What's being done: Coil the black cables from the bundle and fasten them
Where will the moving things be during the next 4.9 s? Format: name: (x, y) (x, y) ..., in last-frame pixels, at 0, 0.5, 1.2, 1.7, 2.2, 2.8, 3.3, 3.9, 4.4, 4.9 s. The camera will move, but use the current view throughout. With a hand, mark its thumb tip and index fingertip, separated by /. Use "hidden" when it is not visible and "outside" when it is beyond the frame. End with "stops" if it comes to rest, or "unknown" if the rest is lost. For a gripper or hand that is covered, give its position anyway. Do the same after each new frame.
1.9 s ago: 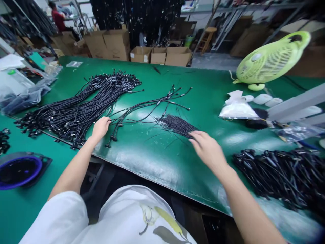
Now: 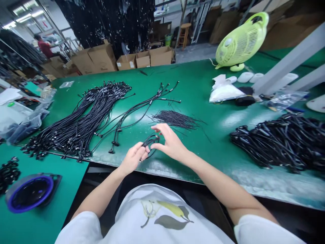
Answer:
black cable: (151, 144) (151, 154) (153, 166) (151, 175) (159, 165) (152, 143) (156, 136) (154, 139) (152, 160) (154, 154)
black twist tie: hidden hidden hidden hidden hidden hidden (159, 137) (153, 144) stops
left hand: (145, 146)/(148, 151) (147, 153)/(153, 162) (154, 161)/(156, 173) (155, 165)/(158, 176) (159, 167)/(157, 174) (151, 147)/(151, 154) (157, 140)/(159, 139) (153, 144)/(155, 147) (157, 163)/(153, 163) (156, 159)/(157, 158)
right hand: (150, 144)/(151, 139) (153, 140)/(150, 144) (153, 175)/(155, 164) (159, 168)/(163, 168) (160, 167)/(165, 167) (178, 115)/(178, 116) (161, 135)/(160, 137) (156, 148)/(155, 148) (156, 161)/(155, 159) (158, 155)/(160, 158)

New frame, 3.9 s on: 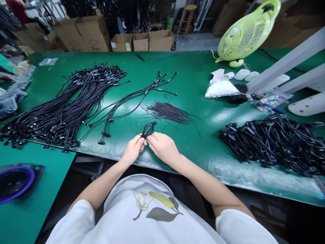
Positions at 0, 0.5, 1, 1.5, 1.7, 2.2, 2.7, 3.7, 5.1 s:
black cable: (147, 132) (143, 153) (146, 147) (145, 134) (141, 139) (142, 137) (141, 145) (148, 156) (149, 136)
black twist tie: (146, 137) (145, 136) (144, 136) (142, 135) (141, 138) (142, 141) (142, 146) hidden hidden
left hand: (146, 137)/(147, 140) (148, 156)/(144, 156) (148, 151)/(149, 151) (132, 134)/(142, 135) (133, 137)/(140, 148) (136, 140)/(143, 144) (145, 150)/(146, 144) (153, 148)/(155, 156) (148, 134)/(151, 143)
right hand: (148, 141)/(147, 141) (147, 154)/(146, 152) (149, 148)/(151, 151) (143, 137)/(144, 143) (145, 138)/(148, 142) (144, 144)/(147, 149) (145, 145)/(147, 151) (149, 144)/(149, 141) (150, 152)/(150, 136)

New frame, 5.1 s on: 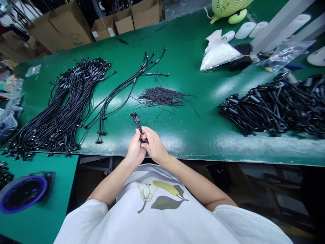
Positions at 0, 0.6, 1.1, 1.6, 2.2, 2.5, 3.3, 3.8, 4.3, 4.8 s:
black cable: (139, 128) (187, 113) (318, 87) hidden hidden hidden hidden hidden hidden hidden
black cable: hidden hidden hidden hidden (118, 106) (104, 100) (108, 124) (133, 111) (126, 127) (109, 126)
left hand: (138, 127)/(143, 135) (154, 145)/(156, 140) (142, 145)/(144, 143) (106, 120)/(105, 116) (100, 127)/(99, 121) (92, 130)/(93, 126) (93, 133)/(99, 135) (98, 146)/(97, 149) (130, 143)/(132, 144) (76, 134)/(84, 126)
right hand: (142, 145)/(141, 128) (187, 116)/(182, 117) (314, 78)/outside (195, 103)/(191, 103) unknown

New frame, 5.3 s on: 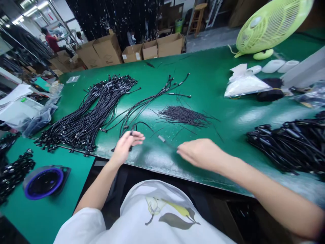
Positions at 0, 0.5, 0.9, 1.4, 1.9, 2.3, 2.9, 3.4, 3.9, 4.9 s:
black cable: (142, 126) (160, 142) (162, 148) (157, 153) (159, 166) (162, 165) (160, 167) (152, 141) (159, 152) (168, 164)
left hand: (134, 138)/(139, 137) (154, 143)/(156, 153) (162, 152)/(163, 159) (162, 155)/(159, 161) (164, 159)/(165, 169) (168, 161)/(168, 168) (169, 158)/(167, 163) (154, 139)/(156, 143) (163, 152)/(161, 157) (169, 162)/(165, 170)
right hand: (180, 149)/(184, 152) (166, 135)/(165, 143) (168, 139)/(161, 142) (162, 152)/(160, 144) (166, 161)/(166, 161) (170, 159)/(167, 162) (171, 159)/(165, 156) (154, 153)/(153, 152) (163, 158)/(159, 149) (170, 165)/(171, 165)

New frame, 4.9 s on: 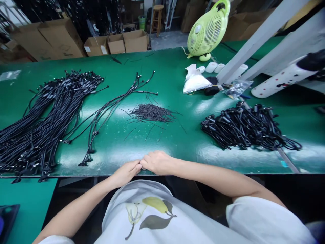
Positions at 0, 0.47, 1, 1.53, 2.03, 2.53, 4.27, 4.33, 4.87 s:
black cable: (143, 166) (135, 146) (138, 143) (134, 159) (131, 174) (134, 161) (143, 145) (147, 143) (261, 120)
black twist tie: hidden (169, 113) (140, 147) hidden hidden hidden hidden hidden hidden
left hand: (142, 165)/(140, 173) (133, 149)/(135, 156) (137, 148)/(141, 147) (137, 160)/(139, 163) (142, 166)/(139, 168) (141, 165)/(140, 165) (146, 155)/(142, 140) (149, 156)/(145, 140) (125, 152)/(126, 147)
right hand: (144, 166)/(146, 165) (173, 114)/(169, 115) (142, 146)/(141, 148) (138, 162)/(132, 164) unknown

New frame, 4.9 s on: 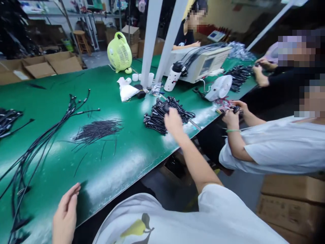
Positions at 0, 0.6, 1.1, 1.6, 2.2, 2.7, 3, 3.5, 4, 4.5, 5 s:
black cable: hidden (36, 150) (58, 173) (3, 176) (12, 221) (69, 204) (72, 198) (73, 207) (83, 215) (87, 214) (92, 229)
left hand: (76, 193)/(78, 185) (9, 225)/(9, 218) (14, 242)/(28, 228) outside outside (66, 216)/(79, 213) (55, 206)/(74, 213) (73, 211)/(91, 217) (91, 221)/(102, 226) (81, 216)/(88, 226) (92, 219)/(100, 228)

